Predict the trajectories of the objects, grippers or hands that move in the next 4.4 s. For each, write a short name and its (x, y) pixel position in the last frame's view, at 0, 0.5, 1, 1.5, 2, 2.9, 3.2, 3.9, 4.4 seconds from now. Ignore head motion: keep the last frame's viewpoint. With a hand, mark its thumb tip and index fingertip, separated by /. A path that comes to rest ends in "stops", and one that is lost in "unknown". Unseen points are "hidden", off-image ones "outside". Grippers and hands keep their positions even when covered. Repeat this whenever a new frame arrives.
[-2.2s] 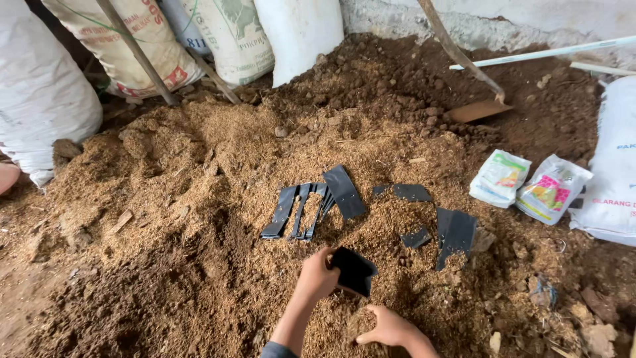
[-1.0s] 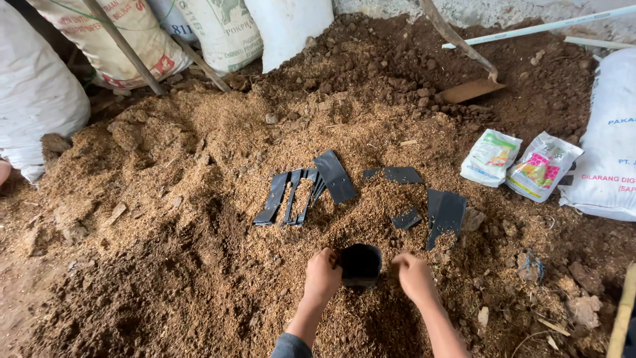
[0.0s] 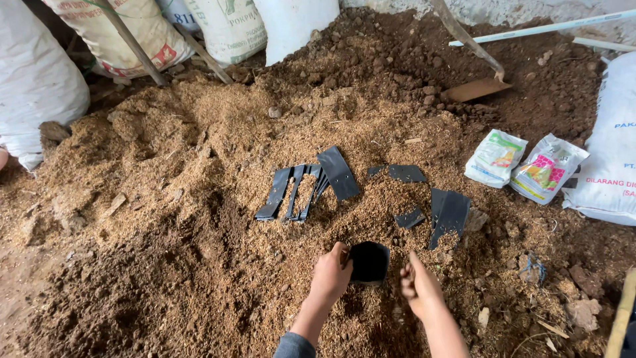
black plastic planting bag: (368, 264) (366, 262) (367, 268) (365, 272) (370, 269) (366, 267) (364, 272) (356, 279) (363, 266)
left hand: (348, 263)/(348, 252) (353, 261)/(353, 251) (351, 262)/(352, 251) (346, 268)/(343, 256) (350, 264)/(348, 252) (342, 272)/(343, 256) (344, 267)/(343, 261) (348, 279)/(345, 259) (352, 270)/(349, 247)
right hand: (412, 254)/(403, 269) (400, 216)/(392, 236) (371, 235)/(367, 245) (384, 266)/(383, 266) (376, 303)/(365, 293) (349, 313)/(344, 301) (390, 277)/(390, 295) (391, 232)/(381, 257) (394, 226)/(383, 246)

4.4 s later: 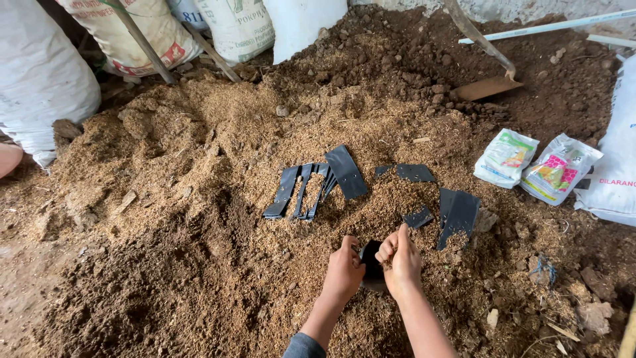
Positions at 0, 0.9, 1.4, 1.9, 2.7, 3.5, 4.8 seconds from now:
black plastic planting bag: (372, 265) (375, 278) (376, 276) (382, 270) (377, 273) stops
left hand: (361, 269)/(358, 245) (353, 279)/(354, 272) (354, 278)/(354, 269) (360, 274)/(360, 268) (351, 273)/(352, 267) (355, 271)/(356, 266) (358, 271)/(358, 268)
right hand: (404, 225)/(392, 245) (398, 288)/(398, 289) (404, 255)/(399, 261) (369, 314)/(375, 305) (347, 325)/(346, 313) (416, 236)/(404, 248) (402, 228)/(383, 245)

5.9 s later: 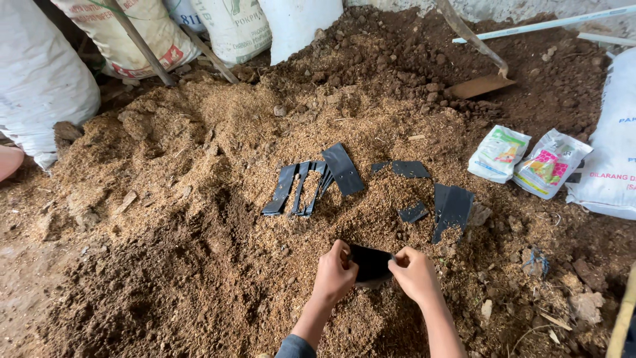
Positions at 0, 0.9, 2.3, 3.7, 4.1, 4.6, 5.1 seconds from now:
left hand: (350, 268)/(351, 259) (341, 260)/(343, 258) (357, 240)/(360, 227) (355, 269)/(352, 278) (357, 267)/(348, 283) (357, 260)/(350, 279) (353, 264)/(347, 280)
right hand: (389, 264)/(391, 267) (351, 323)/(347, 304) (356, 316)/(360, 308) (402, 213)/(391, 236) (400, 218)/(385, 232) (398, 223)/(388, 237) (384, 240)/(385, 233)

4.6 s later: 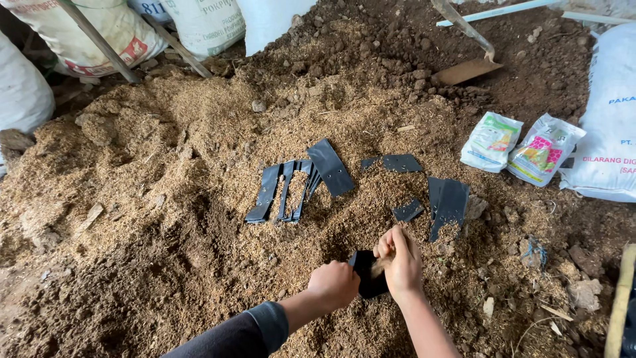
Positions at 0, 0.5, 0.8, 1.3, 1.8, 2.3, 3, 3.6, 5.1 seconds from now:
left hand: (354, 271)/(347, 294) (350, 276)/(344, 295) (351, 272)/(343, 290) (349, 277)/(341, 289) (345, 278)/(343, 288) (358, 263)/(346, 285) (358, 260)/(347, 279) (362, 275)/(353, 294) (360, 273)/(349, 295)
right hand: (398, 230)/(388, 247) (383, 250)/(384, 242) (392, 272)/(394, 278) (386, 280)/(392, 281) (409, 277)/(402, 281) (339, 338)/(343, 329) (355, 311)/(365, 337) (423, 235)/(414, 261) (408, 232)/(400, 254)

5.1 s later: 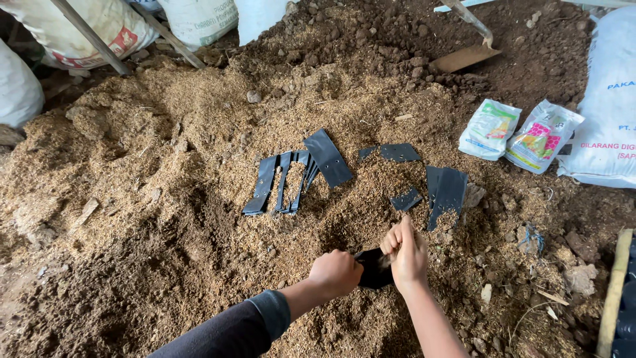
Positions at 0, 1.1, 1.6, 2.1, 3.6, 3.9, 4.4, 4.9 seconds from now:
black plastic planting bag: (375, 270) (379, 262) (379, 266) (373, 262) (371, 262) (370, 258) stops
left hand: (359, 263)/(348, 284) (358, 258)/(352, 272) (350, 260)/(346, 275) (349, 257)/(345, 277) (352, 252)/(348, 271) (352, 257)/(343, 275) (351, 260)/(341, 274) (350, 246)/(349, 256)
right hand: (406, 220)/(398, 243) (395, 257)/(399, 263) (396, 262)/(399, 268) (386, 273)/(397, 271) (391, 254)/(392, 262) (388, 255)/(388, 266) (343, 312)/(354, 293) (376, 296)/(387, 303)

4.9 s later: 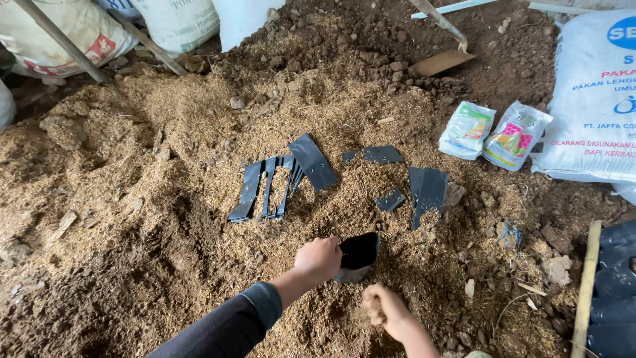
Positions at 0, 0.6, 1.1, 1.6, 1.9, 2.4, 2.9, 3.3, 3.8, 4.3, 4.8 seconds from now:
right hand: (363, 296)/(373, 302) (403, 211)/(389, 232) (376, 212)/(366, 222) (367, 217)/(361, 230) (363, 220)/(358, 235) (379, 254)/(379, 262) (378, 263)/(380, 270) (361, 309)/(359, 314) (314, 349)/(314, 326) (342, 331)/(348, 303) (348, 312)/(363, 299)

